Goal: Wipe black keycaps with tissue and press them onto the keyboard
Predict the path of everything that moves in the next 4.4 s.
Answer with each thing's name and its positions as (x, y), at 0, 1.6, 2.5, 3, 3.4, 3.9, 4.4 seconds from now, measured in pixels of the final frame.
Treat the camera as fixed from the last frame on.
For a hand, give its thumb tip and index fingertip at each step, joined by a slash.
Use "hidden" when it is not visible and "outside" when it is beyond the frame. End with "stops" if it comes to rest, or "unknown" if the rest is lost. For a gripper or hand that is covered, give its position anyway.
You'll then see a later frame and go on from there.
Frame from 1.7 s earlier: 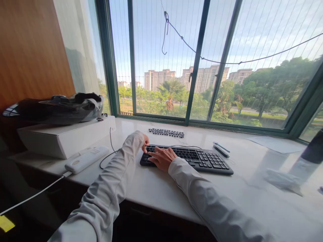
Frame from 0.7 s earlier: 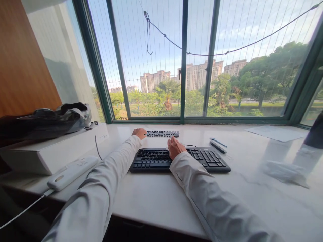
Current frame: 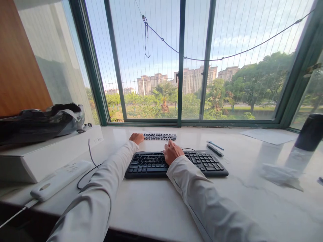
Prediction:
white tissue: (174, 143) hidden (166, 155) (167, 155) (168, 155) (167, 155) (167, 151)
left hand: (144, 139)/(143, 140) (161, 147)/(161, 146) (162, 147)/(163, 145) (162, 146)/(162, 144) (163, 149)/(162, 146) (164, 150)/(163, 145) (161, 147)/(162, 141)

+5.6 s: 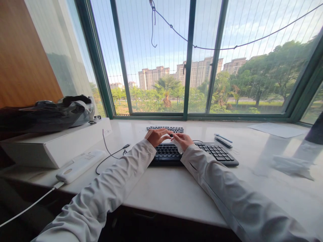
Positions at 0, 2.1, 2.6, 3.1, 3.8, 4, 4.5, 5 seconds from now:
white tissue: (177, 145) (168, 152) (168, 152) (168, 153) hidden hidden hidden hidden
black keycap: (171, 135) (152, 152) stops
left hand: (171, 138)/(173, 133) (152, 152)/(151, 150) (153, 151)/(151, 150) (152, 151)/(151, 151) (152, 152)/(151, 152) (153, 152)/(151, 151) stops
right hand: (172, 135)/(170, 139) (161, 151)/(162, 153) (161, 151)/(161, 153) (161, 151)/(162, 153) (157, 155)/(153, 154) stops

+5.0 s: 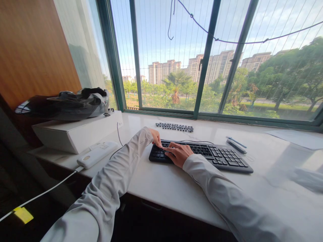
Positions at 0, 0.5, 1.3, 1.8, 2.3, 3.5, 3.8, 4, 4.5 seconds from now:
white tissue: hidden hidden hidden hidden hidden (188, 137) (188, 142) stops
left hand: (162, 147)/(160, 146) (161, 148)/(160, 147) (161, 149)/(158, 142) (162, 136)/(159, 134) (165, 128)/(164, 127) (185, 135)/(185, 132) (186, 138)/(185, 136) (186, 138)/(184, 137) (185, 137)/(186, 134)
right hand: (166, 153)/(163, 148) (166, 153)/(162, 150) (165, 152)/(162, 151) (179, 147)/(171, 142) (181, 147)/(176, 142) (192, 133)/(193, 134) (191, 129)/(188, 134) (187, 132)/(186, 134) (186, 135)/(183, 136)

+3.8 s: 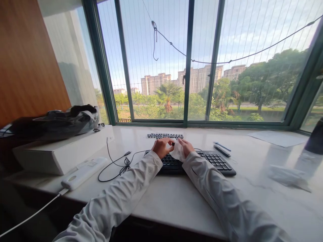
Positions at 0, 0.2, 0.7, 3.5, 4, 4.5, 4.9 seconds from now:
right hand: (179, 138)/(177, 143) (175, 142)/(175, 143) (174, 145)/(172, 146) (175, 141)/(173, 143) unknown

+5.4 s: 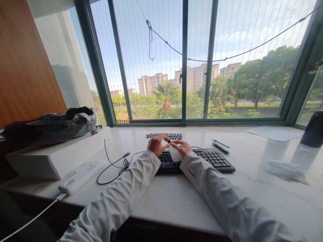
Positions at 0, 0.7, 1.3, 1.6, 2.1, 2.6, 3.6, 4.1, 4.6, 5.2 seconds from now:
white tissue: (175, 153) (177, 151) (176, 151) (175, 154) (174, 154) (174, 154) (168, 158) (165, 161) stops
black keycap: (169, 143) (171, 141) (170, 141) (171, 142) (169, 142) (169, 142) (155, 159) stops
left hand: (171, 143)/(169, 141) (172, 145)/(172, 141) (170, 144)/(170, 140) (169, 141)/(171, 139) (170, 139)/(170, 137) (170, 140)/(170, 138) (156, 160)/(156, 158) (155, 160)/(155, 158) (155, 160)/(154, 157) (155, 163)/(152, 156)
right hand: (171, 144)/(170, 144) (173, 141)/(172, 143) (172, 143)/(171, 141) (170, 145)/(172, 144) (170, 144)/(169, 145) (170, 143)/(170, 144) (162, 158)/(161, 159) (158, 161)/(156, 160) (158, 162)/(156, 160) (156, 163)/(157, 165)

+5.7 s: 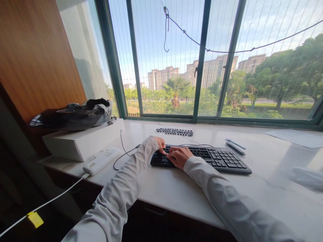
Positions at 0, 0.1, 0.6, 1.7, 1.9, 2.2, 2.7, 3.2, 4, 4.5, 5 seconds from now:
white tissue: (176, 155) (176, 155) (175, 156) (197, 148) (197, 148) (181, 144) (190, 145) (188, 150) (187, 150) (188, 146) hidden
black keycap: hidden hidden hidden hidden (165, 131) (177, 124) (185, 136) stops
left hand: (166, 156)/(162, 148) (166, 152)/(161, 146) (162, 142)/(158, 140) (166, 134)/(166, 133) (166, 131)/(165, 131) (177, 125)/(177, 122) (187, 140)/(187, 136) (186, 141)/(187, 135) (185, 141)/(187, 134) (186, 138)/(187, 134) (186, 138)/(185, 134)
right hand: (168, 156)/(168, 158) (170, 153)/(168, 154) (168, 155)/(167, 155) (186, 148)/(182, 145) (186, 147)/(182, 143) (184, 144)/(181, 143) (190, 132)/(187, 135) (185, 139)/(184, 137) (186, 139)/(182, 139) (190, 134)/(189, 136) unknown

